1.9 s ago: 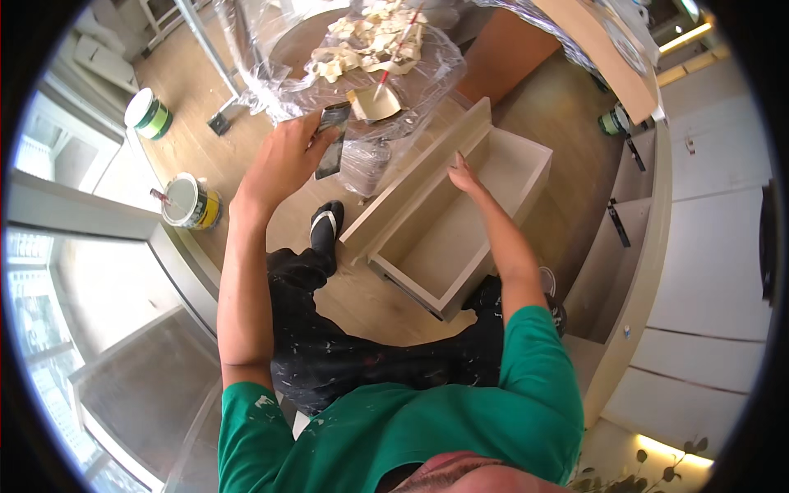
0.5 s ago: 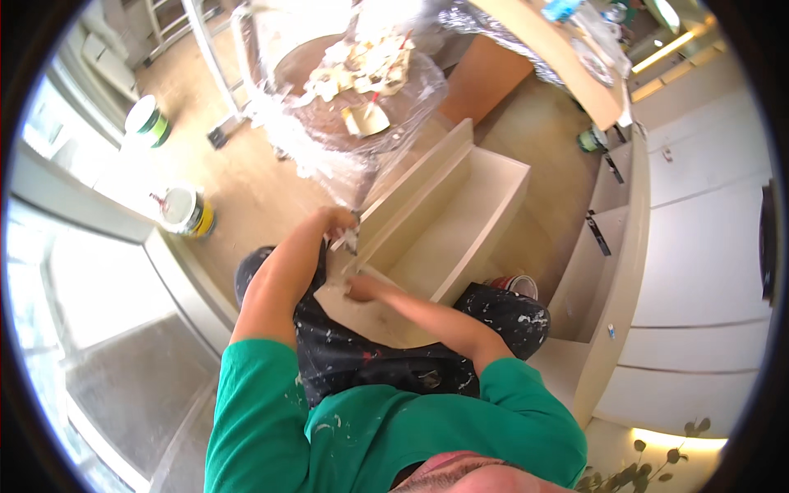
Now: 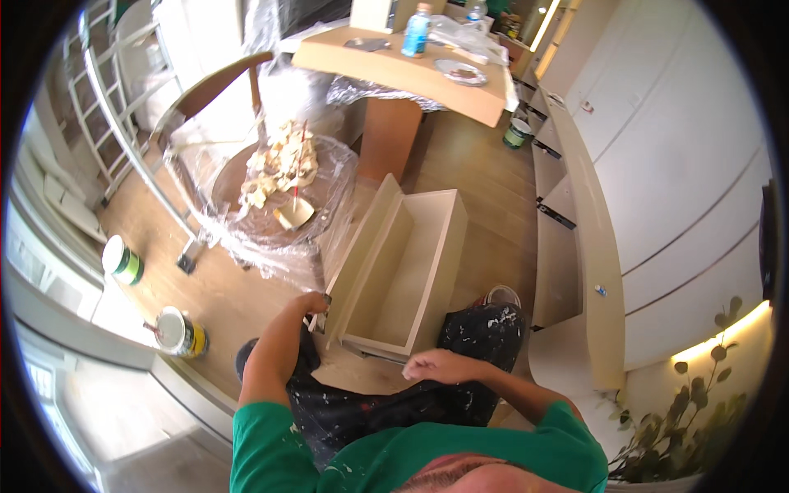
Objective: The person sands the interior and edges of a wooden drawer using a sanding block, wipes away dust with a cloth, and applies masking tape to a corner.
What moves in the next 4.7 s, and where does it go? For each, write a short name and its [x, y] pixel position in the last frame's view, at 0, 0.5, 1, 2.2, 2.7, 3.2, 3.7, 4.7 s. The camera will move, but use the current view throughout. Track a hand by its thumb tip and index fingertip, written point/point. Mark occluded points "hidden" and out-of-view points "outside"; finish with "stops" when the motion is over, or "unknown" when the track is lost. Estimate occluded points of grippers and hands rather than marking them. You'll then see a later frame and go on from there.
gray folded sandpaper: [319, 316] [348, 298] [381, 299] [376, 274] [418, 230] [415, 215] [415, 228] [392, 280]
left hand: [334, 312]/[325, 311] [350, 295]/[345, 291] [384, 295]/[374, 294] [372, 271]/[358, 283] [356, 303]/[347, 298] [369, 293]/[360, 286] [373, 293]/[364, 284] [355, 278]/[347, 273]
right hand: [414, 376]/[410, 375] [473, 411]/[481, 389] [496, 391]/[495, 388] [382, 288]/[385, 274] [419, 231]/[421, 225] [412, 219]/[415, 208] [417, 237]/[413, 230] [389, 297]/[388, 279]

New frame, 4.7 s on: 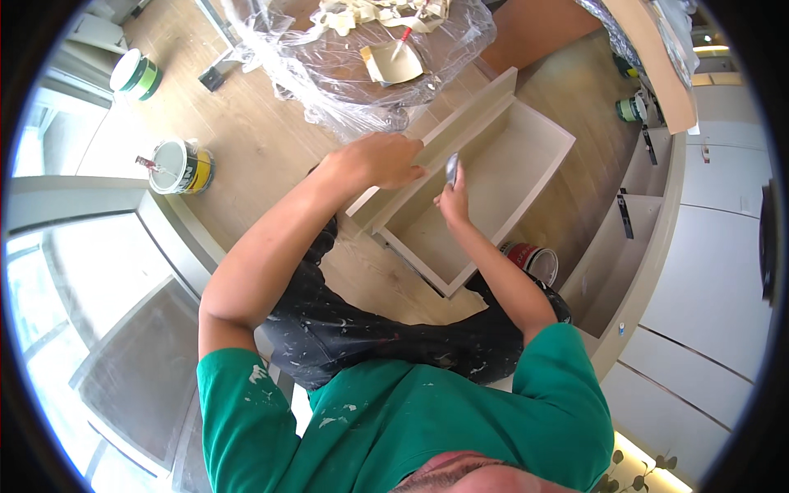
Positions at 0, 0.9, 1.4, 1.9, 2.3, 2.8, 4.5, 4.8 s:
gray folded sandpaper: [452, 169] [365, 265] [577, 358] [545, 350] hidden hidden hidden hidden
cream masking tape strip: hidden hidden hidden hidden hidden hidden [621, 238] [585, 296]
left hand: [425, 174]/[413, 155] [420, 167]/[415, 145] [399, 189]/[403, 167] [343, 231]/[355, 214] [364, 234]/[348, 234] [340, 204]/[341, 203] [709, 320]/[696, 313] [633, 282]/[612, 282]
right hand: [440, 188]/[448, 165] [387, 278]/[369, 259] [561, 363]/[572, 355] [533, 355]/[543, 348] [477, 320]/[482, 316] [468, 338]/[472, 331] [626, 164]/[634, 151] [618, 265]/[591, 249]

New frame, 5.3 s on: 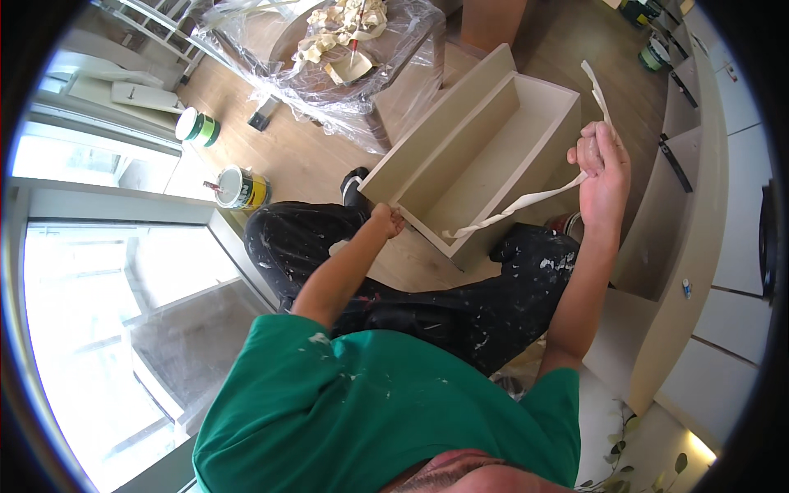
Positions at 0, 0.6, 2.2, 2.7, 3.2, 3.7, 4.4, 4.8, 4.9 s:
beige wooden drawer: [478, 158] [478, 158] [478, 153] [477, 156] [481, 161] [485, 161] [511, 163] stops
cream masking tape strip: [567, 187] [568, 184] [481, 197] [486, 201] [496, 214] [494, 217] [475, 137] [481, 126] [506, 120]
cream masking tape strip: hidden hidden [609, 31] [378, 137] [358, 127] [344, 126] [392, 186] [431, 192] [462, 178]
right hand: [603, 126]/[586, 133] [592, 133]/[572, 134] [507, 202]/[505, 177] [514, 205]/[510, 185] [521, 213]/[517, 196] [520, 212]/[516, 200] [439, 180]/[446, 126] [505, 118]/[478, 109] [536, 96]/[509, 90]

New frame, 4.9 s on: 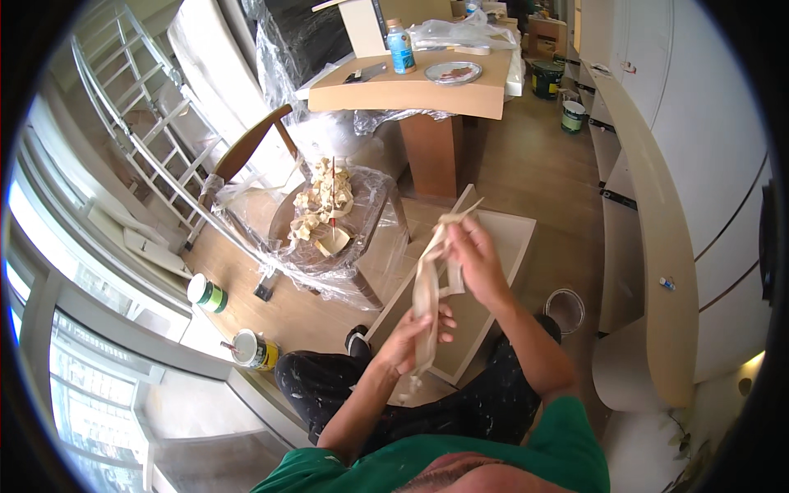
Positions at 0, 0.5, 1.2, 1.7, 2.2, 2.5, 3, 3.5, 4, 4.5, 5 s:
cream masking tape strip: [441, 253] [386, 294] [413, 256] [414, 261] [391, 278] [389, 281] [417, 299] [381, 307] hidden hidden hidden
cream masking tape strip: [424, 302] [356, 295] [398, 278] [403, 270] [384, 286] [387, 286] [418, 301] [381, 309] hidden hidden hidden
left hand: [420, 313]/[442, 295] [313, 266]/[333, 259] [375, 287]/[372, 282] [391, 295]/[426, 293] [383, 274]/[389, 265] [380, 268]/[379, 253] [386, 287]/[436, 281] [385, 309]/[396, 299] [265, 355]/[267, 351] [330, 394]/[334, 398] [323, 397]/[328, 400]
right hand: [453, 228]/[437, 232] [404, 294]/[400, 297] [405, 265]/[403, 247] [405, 283]/[408, 247] [391, 303]/[388, 271] [389, 303]/[407, 240] [405, 276]/[400, 266] [378, 329]/[366, 287] [566, 266]/[565, 251] [542, 417]/[540, 418] [510, 417]/[523, 421]

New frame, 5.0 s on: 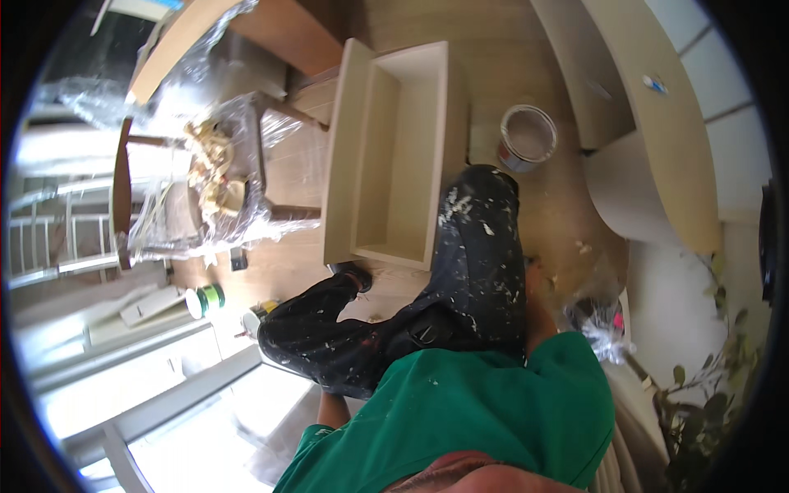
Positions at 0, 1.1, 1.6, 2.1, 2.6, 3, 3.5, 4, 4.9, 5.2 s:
gray folded sandpaper: hidden [403, 69] [388, 75] [377, 64] [377, 71] [369, 107] [367, 142] [368, 139] [365, 134] [366, 128]
left hand: [333, 332]/[340, 330] [337, 169]/[325, 170] [345, 178]/[342, 190] [342, 177]/[340, 191] [344, 177]/[341, 192] [345, 179]/[334, 185] [344, 176]/[341, 190] stops
right hand: [519, 262]/[534, 261] [407, 65]/[407, 41] [381, 80]/[390, 64] [378, 64]/[381, 52] [378, 72]/[383, 57] [373, 108]/[377, 89] [371, 143]/[377, 124] [374, 139]/[378, 119] [368, 137]/[375, 119] [370, 131]/[376, 112]

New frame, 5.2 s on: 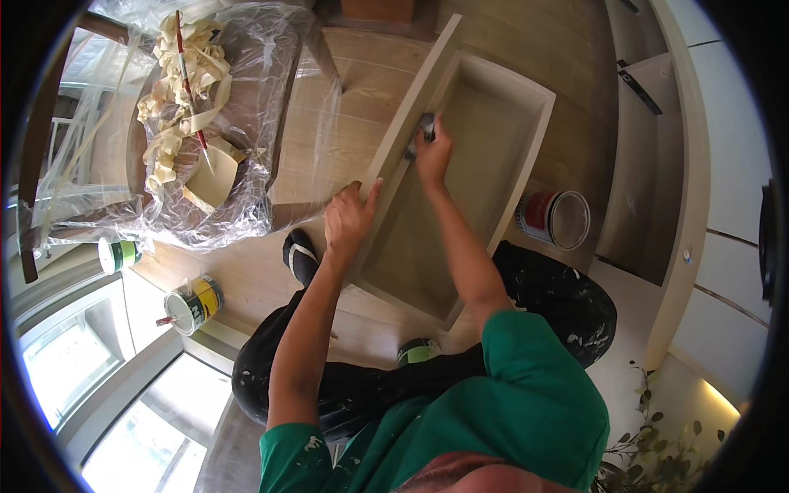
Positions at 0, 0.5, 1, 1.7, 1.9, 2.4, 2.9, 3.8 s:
gray folded sandpaper: [423, 129] [427, 125] [422, 132] [421, 135] [401, 173] [430, 120] [434, 106] [457, 61]
right hand: [419, 131]/[437, 112] [419, 130]/[439, 112] [415, 137]/[435, 118] [414, 142]/[434, 124] [398, 174]/[417, 153] [422, 124]/[443, 106] [428, 108]/[449, 93] [453, 62]/[469, 46]

